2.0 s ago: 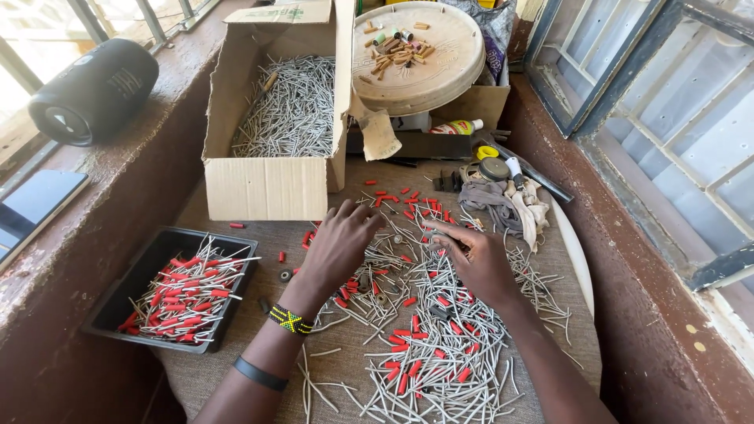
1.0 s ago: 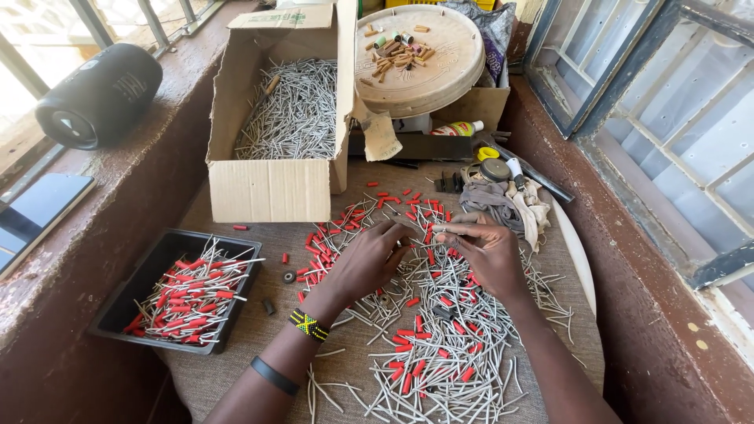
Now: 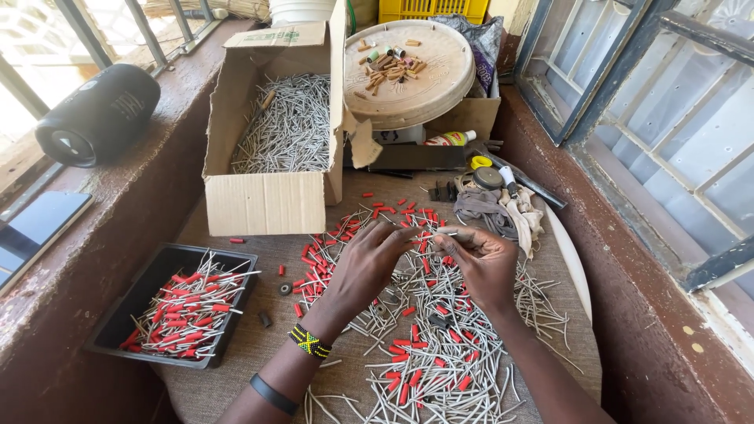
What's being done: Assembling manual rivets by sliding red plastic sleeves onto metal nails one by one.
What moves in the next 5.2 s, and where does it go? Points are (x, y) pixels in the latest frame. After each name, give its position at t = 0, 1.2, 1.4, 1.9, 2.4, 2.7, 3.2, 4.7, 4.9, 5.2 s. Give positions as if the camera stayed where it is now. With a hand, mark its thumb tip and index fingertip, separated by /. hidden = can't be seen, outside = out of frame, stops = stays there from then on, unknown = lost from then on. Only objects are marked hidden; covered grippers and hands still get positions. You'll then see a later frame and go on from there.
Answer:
grey metal nail: (429, 236) (174, 276) (179, 284) hidden hidden hidden hidden hidden hidden hidden
left hand: (410, 245)/(418, 233) (176, 276)/(175, 266) (169, 288)/(174, 279) (336, 242)/(357, 241) (372, 268)/(375, 268) (389, 281)/(386, 277) (396, 277)/(387, 275) (415, 256)/(412, 246) (406, 247)/(404, 241) (406, 246)/(405, 239)
right hand: (438, 238)/(440, 231) (427, 254)/(425, 245) (423, 261)/(419, 251) (432, 247)/(421, 236) (437, 245)/(435, 227) (429, 252)/(421, 238) (420, 262)/(414, 248) (424, 255)/(421, 241) (417, 267)/(412, 245) (414, 267)/(414, 261)

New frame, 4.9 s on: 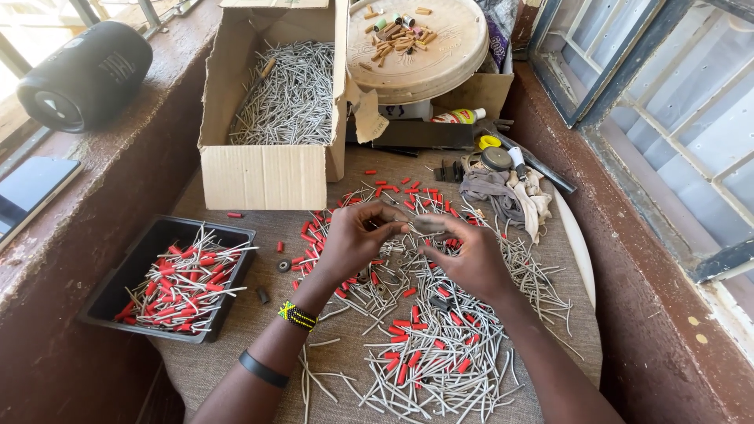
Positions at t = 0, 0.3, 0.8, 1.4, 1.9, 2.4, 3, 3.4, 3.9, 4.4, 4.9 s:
right hand: (422, 248)/(417, 225) (418, 248)/(418, 242) (420, 258)/(416, 261) (434, 236)/(428, 235) (440, 230)/(436, 223) (424, 237)/(422, 232) (426, 240)/(427, 227) (422, 246)/(418, 241) (412, 255)/(419, 246) (449, 227)/(447, 220) (437, 227)/(433, 221)

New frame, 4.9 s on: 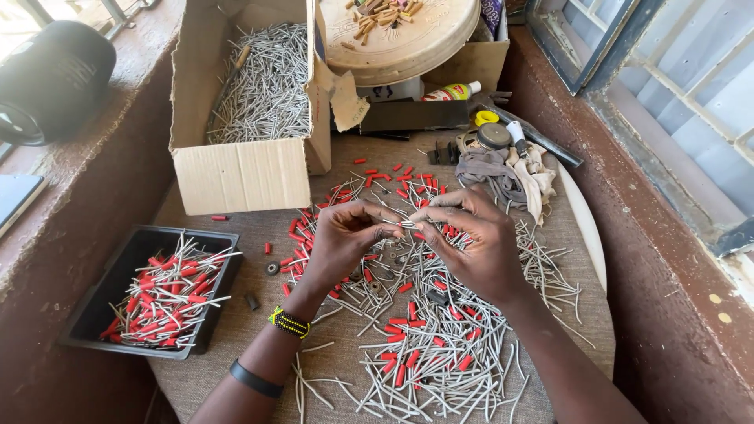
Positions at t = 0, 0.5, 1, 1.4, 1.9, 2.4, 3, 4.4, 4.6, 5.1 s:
grey metal nail: (406, 224) (405, 222) (407, 226) (406, 225) (398, 224) (324, 233) (201, 258) hidden hidden hidden
left hand: (404, 229)/(400, 216) (407, 228)/(402, 215) (410, 232)/(403, 213) (408, 229)/(399, 217) (408, 236)/(399, 213) (393, 257)/(399, 242) (412, 259)/(403, 251) (336, 224)/(356, 216) (345, 221)/(355, 218) (356, 204)/(357, 197)
right hand: (423, 220)/(418, 214) (419, 221)/(414, 215) (418, 227)/(413, 219) (419, 227)/(414, 222) (413, 223)/(410, 217) (328, 237)/(332, 229) (221, 256)/(216, 246) (427, 226)/(416, 214) (408, 245)/(399, 238) (389, 240)/(384, 241)

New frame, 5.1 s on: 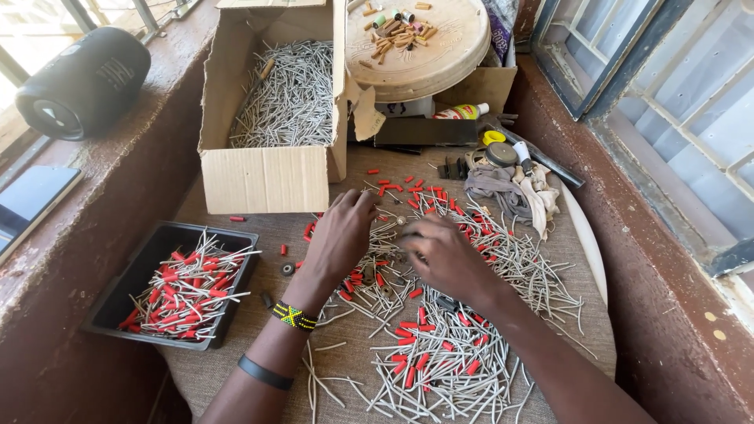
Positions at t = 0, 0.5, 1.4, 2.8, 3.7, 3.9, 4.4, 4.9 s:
red plastic sleeve: hidden hidden (396, 219) (400, 211) (411, 218) (387, 196) (395, 205) (401, 210)
grey metal nail: hidden hidden hidden (418, 216) (422, 219) (401, 197) (408, 206) (418, 213)
left hand: (374, 213)/(375, 206) (378, 214)/(378, 205) (391, 215)/(393, 212) (394, 209)/(399, 205) (406, 218)/(412, 211) (379, 197)/(384, 191) (389, 202)/(395, 198) (395, 208)/(401, 204)
right hand: (406, 249)/(399, 249) (402, 267)/(393, 258) (410, 258)/(410, 251) (440, 220)/(430, 214) (426, 222)/(416, 214) (409, 242)/(404, 237) (409, 258)/(405, 249) (442, 215)/(436, 206)

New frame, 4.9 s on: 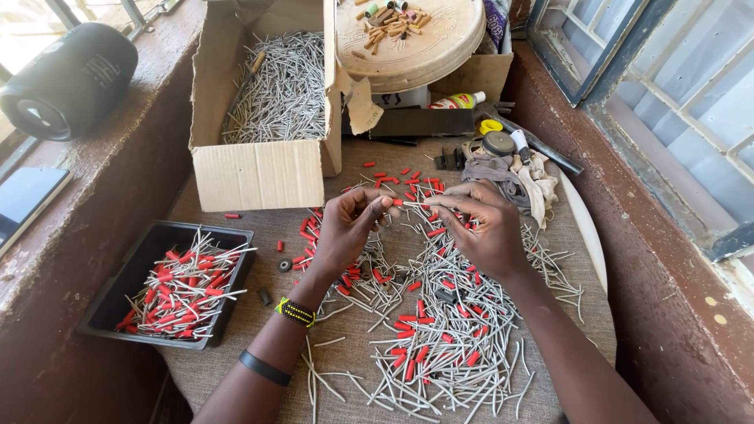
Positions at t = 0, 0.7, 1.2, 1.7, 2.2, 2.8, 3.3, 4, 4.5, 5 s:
red plastic sleeve: (397, 203) (407, 211) (411, 221) (391, 196) (391, 195) (405, 208) (404, 206) (411, 212) (413, 217) (413, 222)
grey metal nail: (413, 205) (420, 211) (419, 221) (402, 194) (403, 195) (418, 210) (418, 207) (422, 212) (421, 217) (420, 223)
left hand: (390, 200)/(397, 196) (402, 213)/(403, 206) (407, 218)/(410, 216) (384, 196)/(385, 193) (386, 195)/(389, 191) (400, 209)/(403, 203) (398, 205)/(403, 201) (407, 213)/(409, 211) (411, 219)/(412, 218) (408, 224)/(411, 230)
right hand: (438, 206)/(432, 197) (436, 210)/(429, 205) (423, 224)/(421, 212) (387, 254)/(379, 254) (401, 237)/(396, 231) (433, 208)/(426, 203) (427, 214)/(426, 207) (432, 212)/(427, 207) (432, 213)/(425, 224) (431, 215)/(425, 235)

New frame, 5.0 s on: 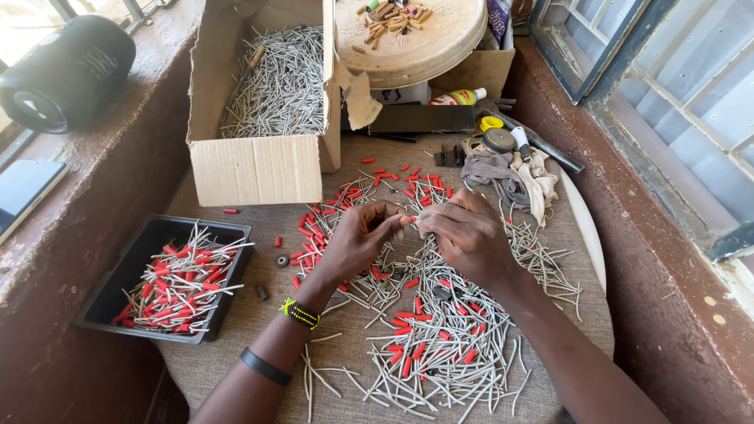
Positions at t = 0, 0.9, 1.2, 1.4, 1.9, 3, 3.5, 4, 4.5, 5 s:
red plastic sleeve: (411, 219) (404, 199) (259, 252) (185, 274) hidden hidden hidden hidden hidden hidden
grey metal nail: (418, 220) (388, 204) (243, 262) (173, 285) hidden hidden hidden hidden hidden hidden
grey metal nail: hidden hidden hidden hidden hidden hidden hidden (389, 241) (387, 214) (392, 220)
left hand: (406, 221)/(409, 227) (392, 210)/(394, 222) (413, 247)/(403, 243) (413, 263)/(408, 254) (374, 228)/(379, 228) (346, 243)/(360, 240) (328, 234)/(339, 229) (331, 225)/(355, 219) (366, 212)/(368, 209) (387, 219)/(386, 216)
right hand: (429, 212)/(423, 232) (418, 206)/(415, 197) (272, 248)/(260, 241) (194, 267)/(187, 263) (344, 211)/(334, 208) (395, 250)/(392, 246) (369, 280)/(362, 263) (399, 239)/(388, 238) (398, 220)/(389, 222) (395, 224)/(390, 224)

